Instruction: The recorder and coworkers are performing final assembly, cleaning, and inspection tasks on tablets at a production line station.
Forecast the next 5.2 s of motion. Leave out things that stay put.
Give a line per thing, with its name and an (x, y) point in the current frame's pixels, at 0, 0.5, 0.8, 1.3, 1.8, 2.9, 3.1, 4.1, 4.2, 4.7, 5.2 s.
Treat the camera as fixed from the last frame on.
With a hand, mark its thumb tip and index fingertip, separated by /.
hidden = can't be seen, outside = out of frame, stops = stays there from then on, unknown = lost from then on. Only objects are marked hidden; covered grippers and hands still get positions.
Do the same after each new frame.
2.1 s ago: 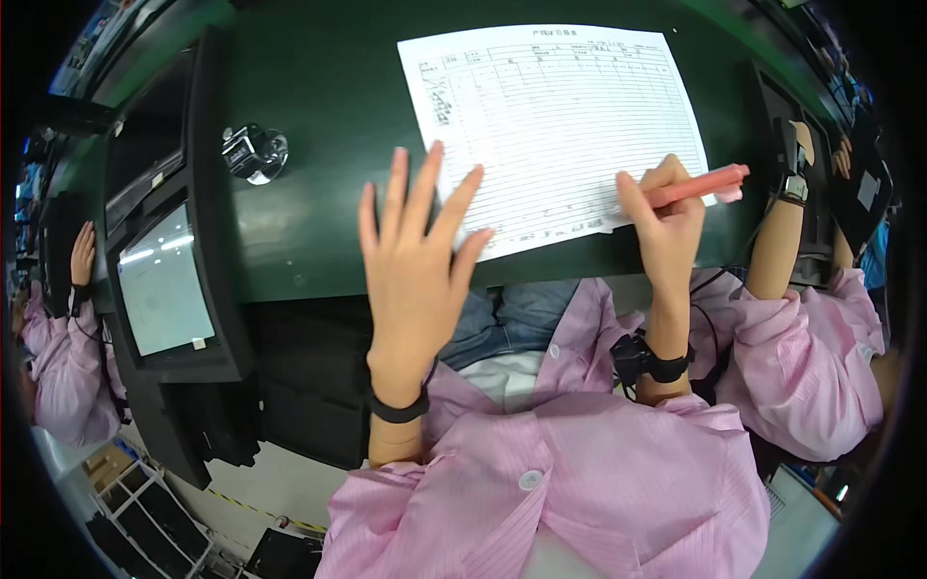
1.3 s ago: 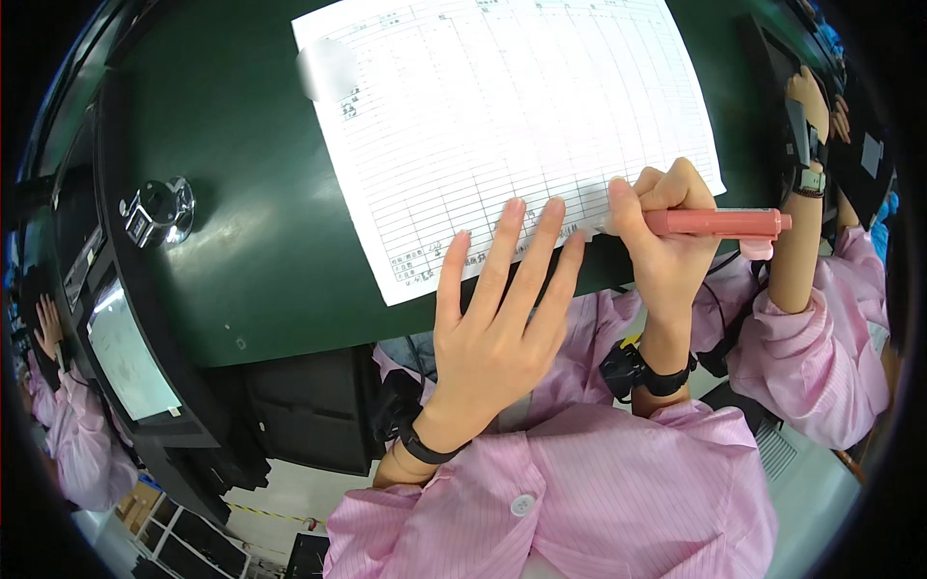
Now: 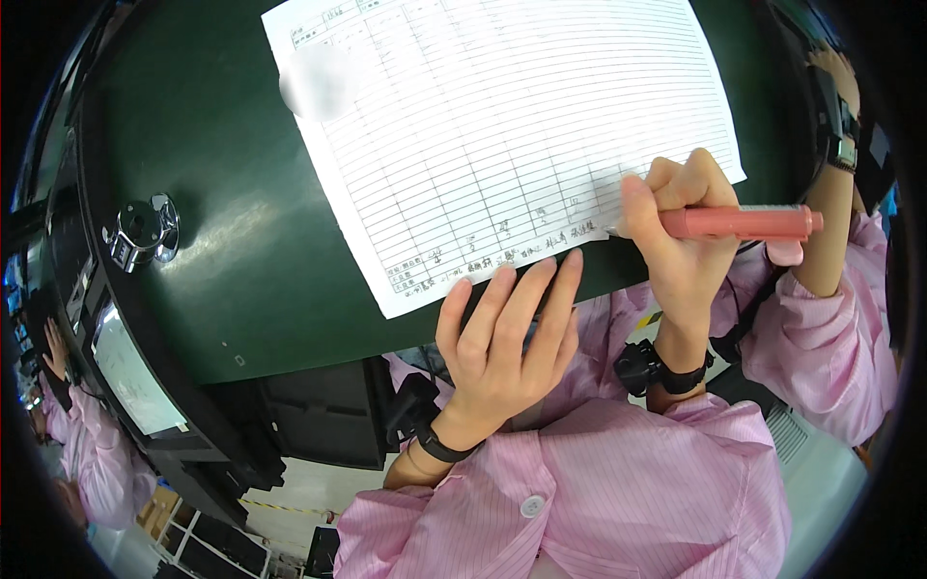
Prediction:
coral pink pen: (718, 223) (703, 176) (657, 118) (702, 155) (704, 195) (679, 178) (696, 166) (672, 148) (670, 148) (669, 147) (710, 183)
left hand: (560, 309)/(564, 269) (571, 319)/(576, 279) (570, 275)/(563, 238) (616, 280)/(608, 226) (569, 289)/(573, 241) (425, 264)/(358, 227) (431, 224)/(341, 219) (557, 220)/(533, 177) (547, 222)/(525, 177) (540, 228)/(520, 185) (532, 301)/(539, 256)
right hand: (616, 180)/(669, 224) (627, 162)/(635, 138) (604, 110)/(615, 119) (643, 140)/(646, 125) (615, 173)/(662, 207) (594, 168)/(628, 186) (642, 156)/(651, 125) (611, 134)/(632, 158) (609, 134)/(631, 157) (608, 135)/(629, 154) (609, 164)/(660, 200)

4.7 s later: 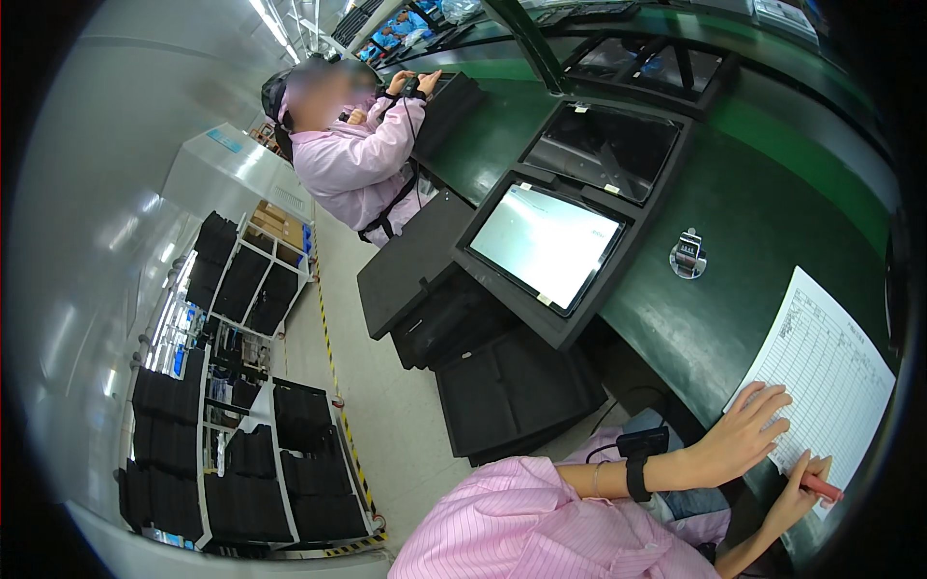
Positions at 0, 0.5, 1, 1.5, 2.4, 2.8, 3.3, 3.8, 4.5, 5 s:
coral pink pen: (817, 485) (819, 489) (811, 500) (810, 501) (810, 502) (810, 505) stops
left hand: (767, 448)/(782, 424) (740, 466)/(761, 452) (734, 477)/(763, 467) (733, 477)/(763, 467) unknown

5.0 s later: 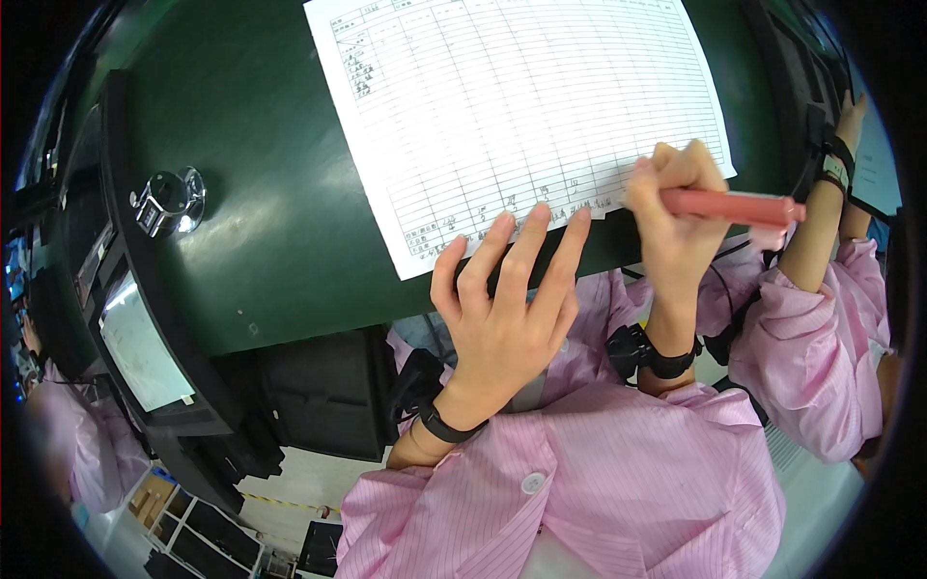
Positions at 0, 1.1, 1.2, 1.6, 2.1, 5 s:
coral pink pen: (717, 206) (677, 135) (702, 151) (700, 180) (704, 208) hidden
left hand: (551, 275)/(574, 227) (622, 262)/(601, 199) (631, 275)/(612, 208) (611, 285)/(604, 221) (619, 298)/(599, 235) unknown
right hand: (635, 164)/(668, 197) (623, 127)/(642, 147) (651, 132)/(660, 149) (630, 160)/(662, 192) (627, 165)/(658, 204) unknown

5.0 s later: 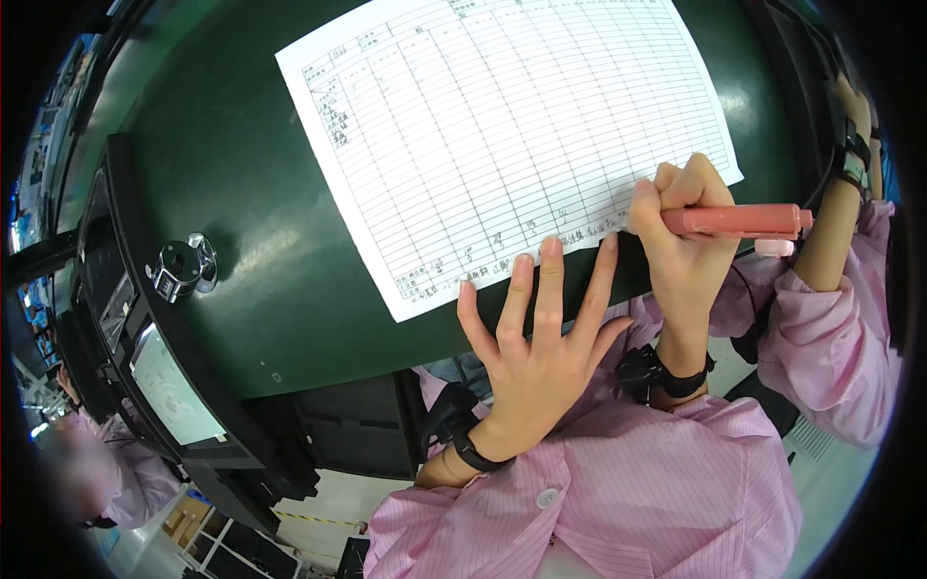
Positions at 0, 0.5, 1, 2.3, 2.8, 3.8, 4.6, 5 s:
white printed paper form: (510, 138) (510, 138) (562, 97) hidden hidden hidden outside outside
coral pink pen: hidden (751, 200) (756, 165) (714, 256) (450, 331) (408, 514) (299, 289) (295, 299)

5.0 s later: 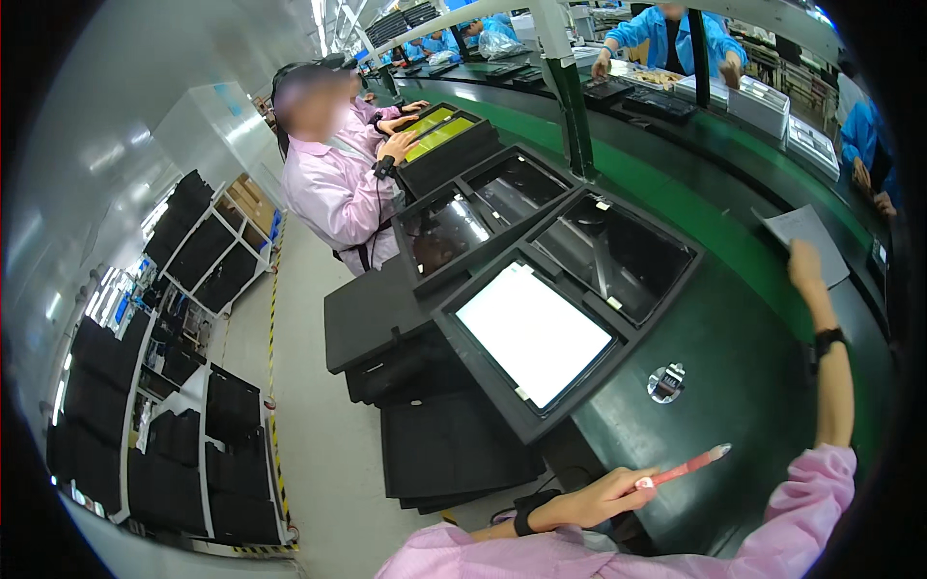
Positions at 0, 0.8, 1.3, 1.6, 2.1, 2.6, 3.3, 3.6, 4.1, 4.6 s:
white printed paper form: (808, 245) (770, 484) (770, 484) (770, 484) (770, 484) (770, 464) (770, 481) (772, 482) (776, 492) (776, 492)
coral pink pen: (682, 469) (725, 440) (747, 525) (745, 529) (750, 526) (775, 508) (772, 539) (774, 539) (766, 536) (748, 534)
left hand: (653, 491)/(645, 496) (714, 461)/(712, 468) (710, 555)/(741, 523) outside/(713, 566) (706, 578)/(712, 570) (709, 513)/(726, 459) (691, 529)/(732, 467) (696, 530)/(737, 469) outside/(745, 566) outside/(722, 575)

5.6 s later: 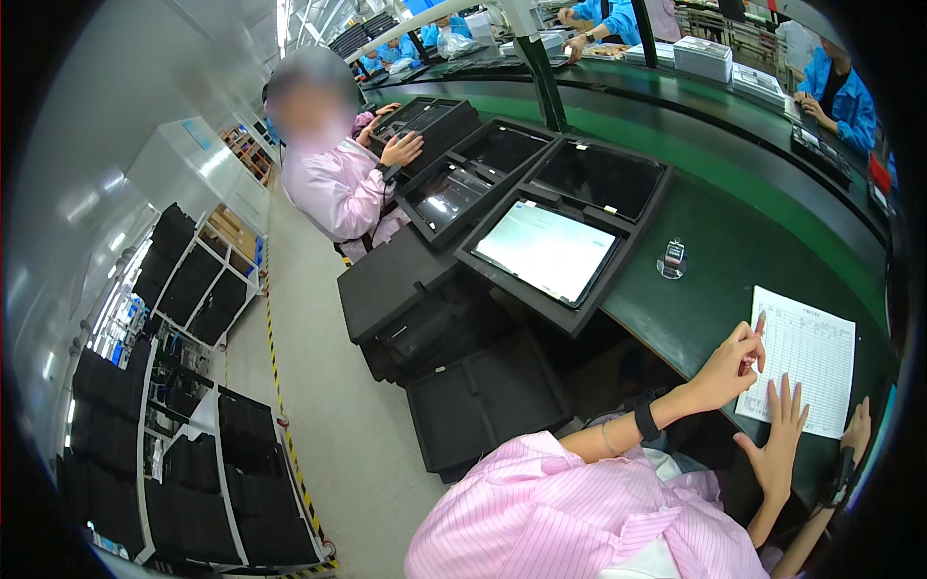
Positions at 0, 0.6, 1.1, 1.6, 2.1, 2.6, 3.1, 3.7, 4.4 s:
white printed paper form: (800, 362) (789, 383) (795, 380) (795, 380) (800, 345) (802, 284) (804, 207) (812, 210) (812, 210)
coral pink pen: (755, 337) (723, 341) (743, 336) (764, 343) (751, 319) (734, 329) (716, 334) (763, 344) (752, 372)
left hand: (752, 374)/(756, 368) (727, 358)/(734, 346) (742, 346)/(746, 341) (753, 347)/(756, 341) (737, 329)/(737, 351) (728, 340)/(721, 365) (711, 341)/(704, 367) (763, 344)/(753, 376) (749, 372)/(737, 403)
right hand: (742, 438)/(778, 384) (724, 451)/(757, 411) unknown

